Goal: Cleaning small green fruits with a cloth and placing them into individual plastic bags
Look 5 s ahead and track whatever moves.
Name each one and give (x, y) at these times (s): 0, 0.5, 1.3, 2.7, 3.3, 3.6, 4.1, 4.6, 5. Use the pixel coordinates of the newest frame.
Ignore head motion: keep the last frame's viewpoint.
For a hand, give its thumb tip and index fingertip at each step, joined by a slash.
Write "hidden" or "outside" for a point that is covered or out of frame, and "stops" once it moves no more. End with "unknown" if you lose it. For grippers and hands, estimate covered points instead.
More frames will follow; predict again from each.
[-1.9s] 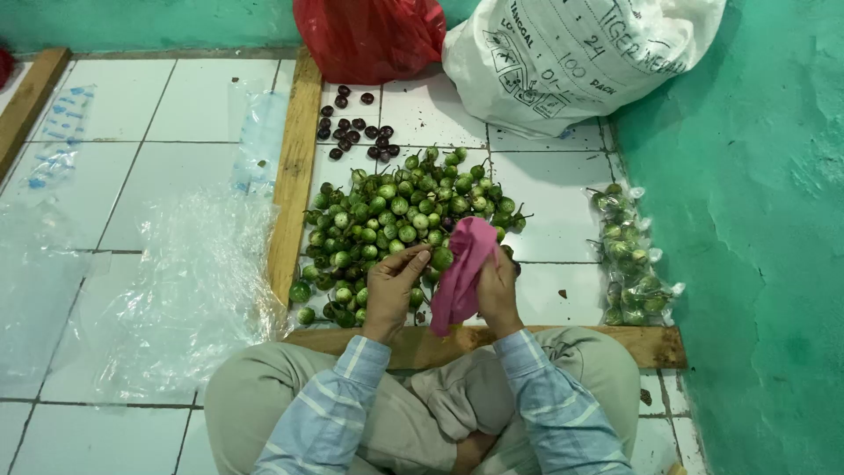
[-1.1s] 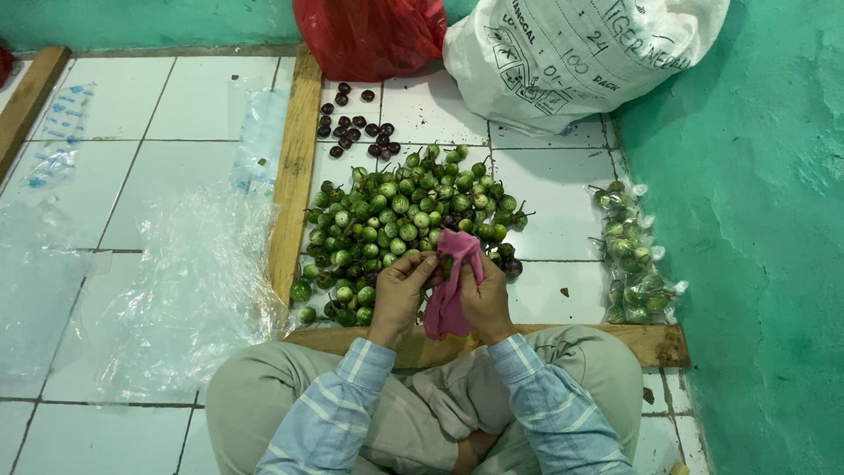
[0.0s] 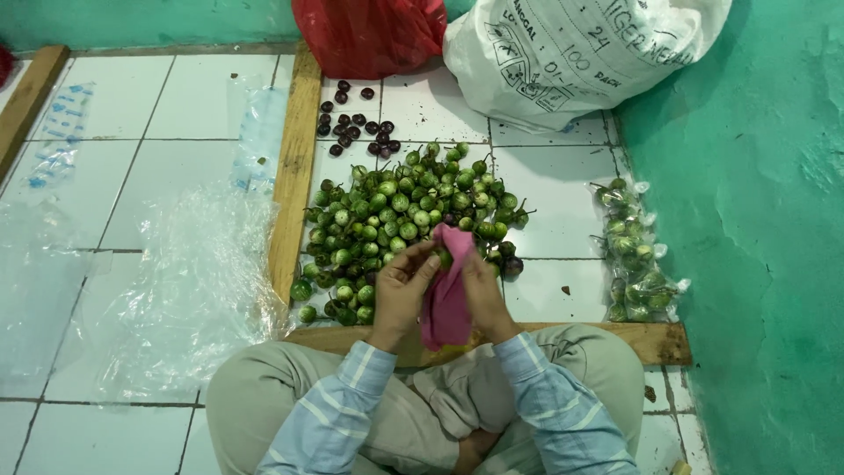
pink cloth: (450, 286) (458, 277) (458, 278) (451, 279) (464, 279) (470, 269) (470, 280) (459, 274) (451, 276)
left hand: (438, 258)/(432, 243) (450, 269)/(445, 245) (449, 269)/(451, 248) (443, 260)/(444, 251) (456, 287)/(450, 263) (445, 277)/(444, 254) (461, 279)/(459, 259) (430, 258)/(432, 262) (433, 268)/(437, 277)
right hand: (461, 248)/(436, 235) (467, 249)/(451, 259) (468, 249)/(448, 252) (450, 264)/(448, 265) (457, 265)/(456, 268) (480, 252)/(464, 250) (470, 251)/(469, 280) (453, 270)/(449, 267) (441, 278)/(447, 272)

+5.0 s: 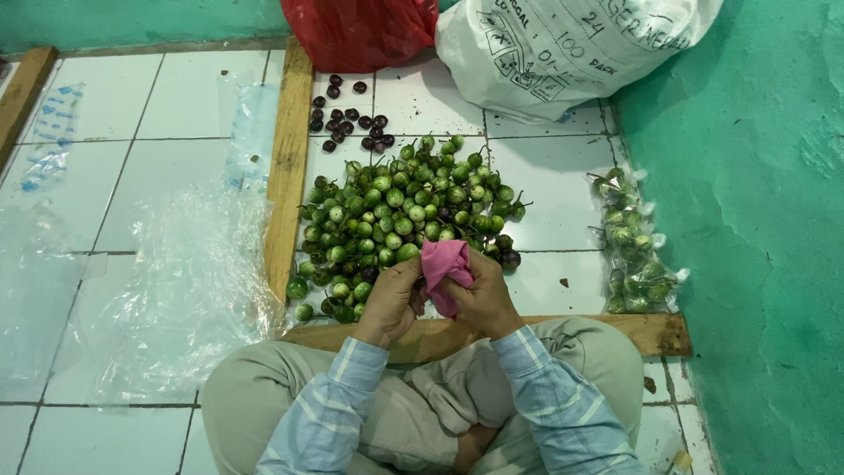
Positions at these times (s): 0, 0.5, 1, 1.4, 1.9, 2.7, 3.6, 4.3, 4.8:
pink cloth: (444, 270) (465, 270) (469, 264) (437, 267) (455, 268) (456, 278) (497, 254) (498, 261) (522, 235)
small round green fruit: (433, 261) (438, 266) (442, 272) (442, 265) (442, 257) (447, 263) (431, 327) (439, 341) (428, 339)
left hand: (427, 263)/(431, 272) (444, 265)/(437, 252) (452, 286)/(445, 263) (420, 261)/(422, 258) (433, 260)/(430, 246) (440, 265)/(434, 253) (435, 325)/(424, 314) (426, 344)/(414, 328) (403, 282)/(390, 267)
right hand: (435, 273)/(441, 267) (465, 245)/(464, 244) (461, 246)/(455, 249) (426, 275)/(438, 251) (467, 255)/(454, 256) (467, 249)/(460, 263) (513, 226)/(508, 230) (514, 228)/(510, 231) (557, 216)/(531, 210)

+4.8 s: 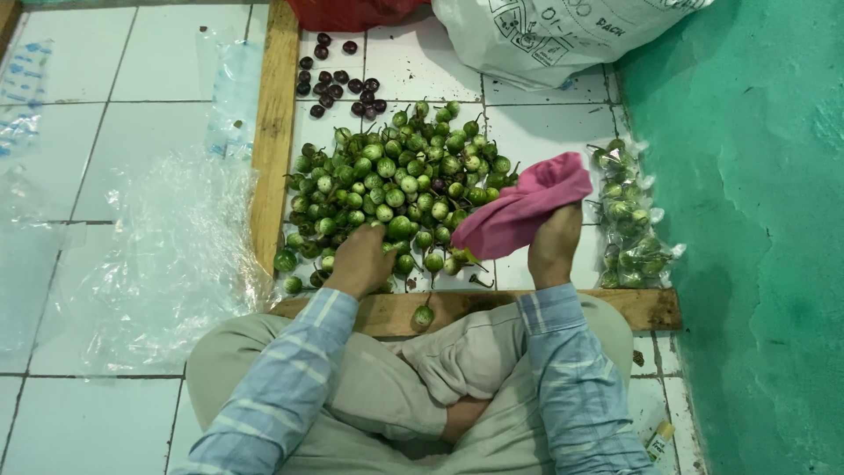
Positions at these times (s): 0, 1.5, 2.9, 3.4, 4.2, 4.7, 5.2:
pink cloth: (521, 206) (446, 228) (452, 237) (461, 238) (467, 235) (454, 247) (457, 244)
larger round green fruit: (400, 228) hidden (439, 226) (445, 228) (448, 223) (443, 234) (438, 245)
left hand: (396, 254)/(382, 238) (430, 246)/(427, 181) (430, 221)/(440, 202) (446, 236)/(448, 209) (430, 215)/(441, 216) (438, 235)/(438, 223) (433, 231)/(427, 217)
right hand: (559, 187)/(532, 179) (434, 226)/(446, 233) (452, 216)/(433, 221) (466, 213)/(447, 212) (473, 213)/(457, 225) (458, 228)/(452, 244) (460, 226)/(454, 237)

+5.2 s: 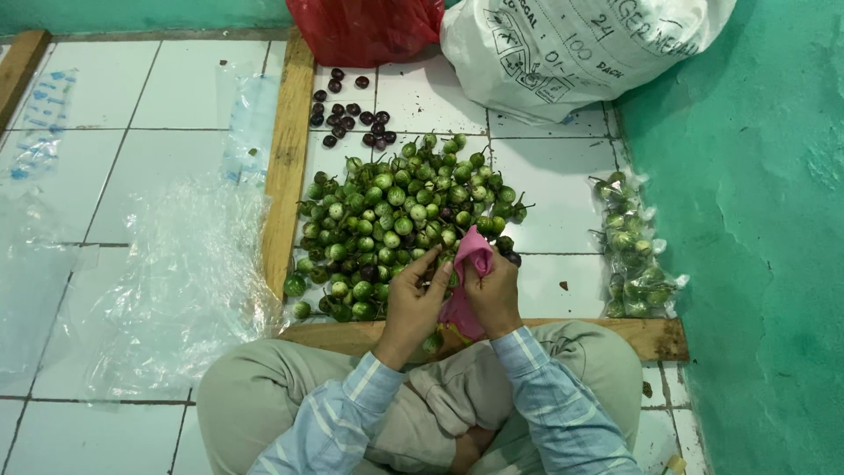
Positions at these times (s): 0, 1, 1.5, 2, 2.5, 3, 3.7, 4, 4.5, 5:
pink cloth: (468, 274) (476, 270) (466, 281) (470, 277) (458, 277) (465, 281) (521, 264) (523, 265) (507, 264) (467, 265)
larger round green fruit: (451, 276) (443, 271) (452, 262) (455, 261) (437, 258) (424, 263) (411, 349) (414, 354) stops
left hand: (447, 263)/(441, 249) (442, 270)/(447, 250) (457, 269)/(458, 255) (440, 258)/(441, 245) (425, 251)/(435, 258) (428, 260)/(410, 254) (417, 350)/(408, 339) (421, 354)/(406, 341) (361, 305)/(342, 295) (344, 290)/(333, 287)
right hand: (472, 257)/(465, 267) (478, 252)/(464, 266) (466, 257)/(464, 282) (481, 258)/(470, 274) (449, 270)/(445, 265) (465, 268)/(457, 252) (534, 238)/(534, 238) (530, 238)/(540, 225) (517, 237)/(519, 228) (475, 241)/(467, 249)

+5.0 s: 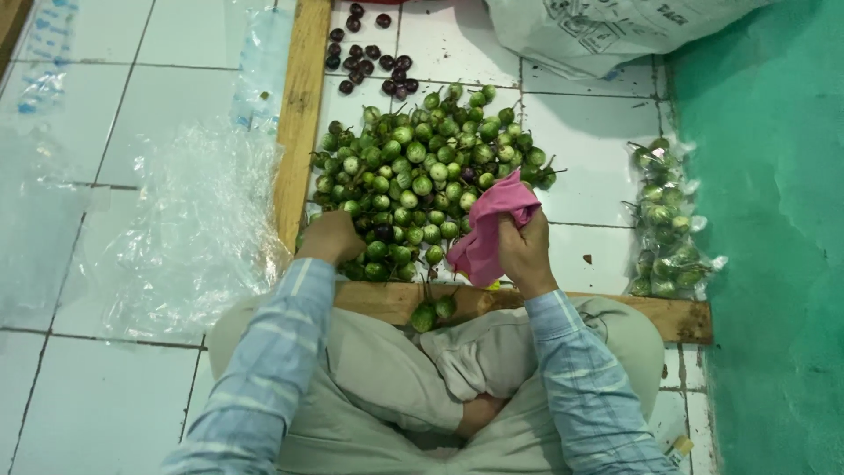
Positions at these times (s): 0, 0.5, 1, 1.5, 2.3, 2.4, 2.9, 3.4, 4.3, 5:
pink cloth: (491, 227) (476, 222) (453, 243) (454, 246) (464, 250) stops
small round green fruit: hidden (354, 195) hidden hidden hidden hidden (443, 231) hidden hidden hidden
left hand: (357, 245)/(346, 241) (369, 204)/(355, 190) (444, 238)/(443, 223) (452, 237)/(451, 220) (453, 240)/(453, 224) (449, 234)/(451, 224) (439, 221)/(442, 228) (448, 229)/(452, 227) (451, 233)/(448, 228) (446, 236)/(441, 220)
right hand: (501, 201)/(492, 210) (481, 199)/(470, 209) (449, 232)/(438, 228) (455, 231)/(454, 216) (461, 233)/(456, 237) (463, 231)/(455, 239) (471, 228)/(462, 245) (467, 231)/(463, 248) (461, 231)/(464, 232) (458, 229)/(460, 235)

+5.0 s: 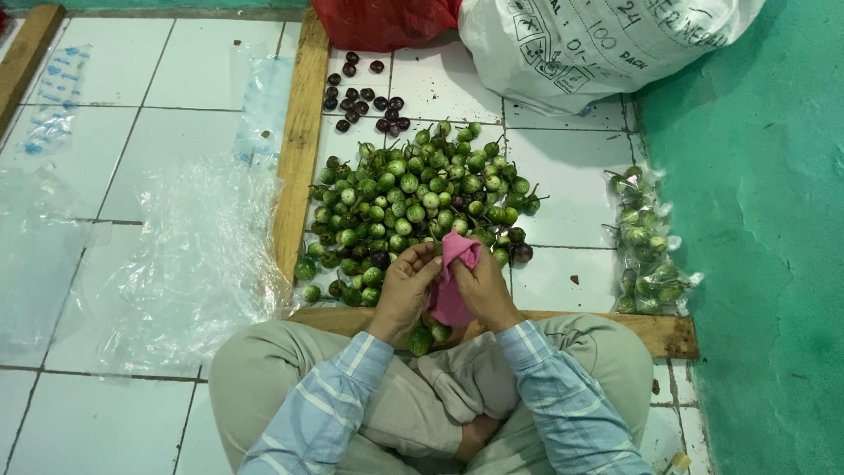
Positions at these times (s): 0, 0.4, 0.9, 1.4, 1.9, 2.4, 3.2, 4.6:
pink cloth: (454, 274) (459, 270) (480, 262) (450, 265) (455, 269) (461, 268) (456, 277) (473, 272)
left hand: (441, 260)/(436, 246) (449, 274)/(446, 249) (453, 274)/(451, 252) (430, 250)/(433, 252) (436, 249)/(437, 245) (439, 256)/(442, 245) (445, 263)/(444, 248) (405, 317)/(392, 324)
right hand: (453, 253)/(454, 259) (453, 258)/(457, 256) (489, 235)/(477, 246) (439, 260)/(445, 259) (455, 258)/(452, 267) (468, 254)/(468, 273) (456, 257)/(458, 277) (465, 261)/(480, 254)

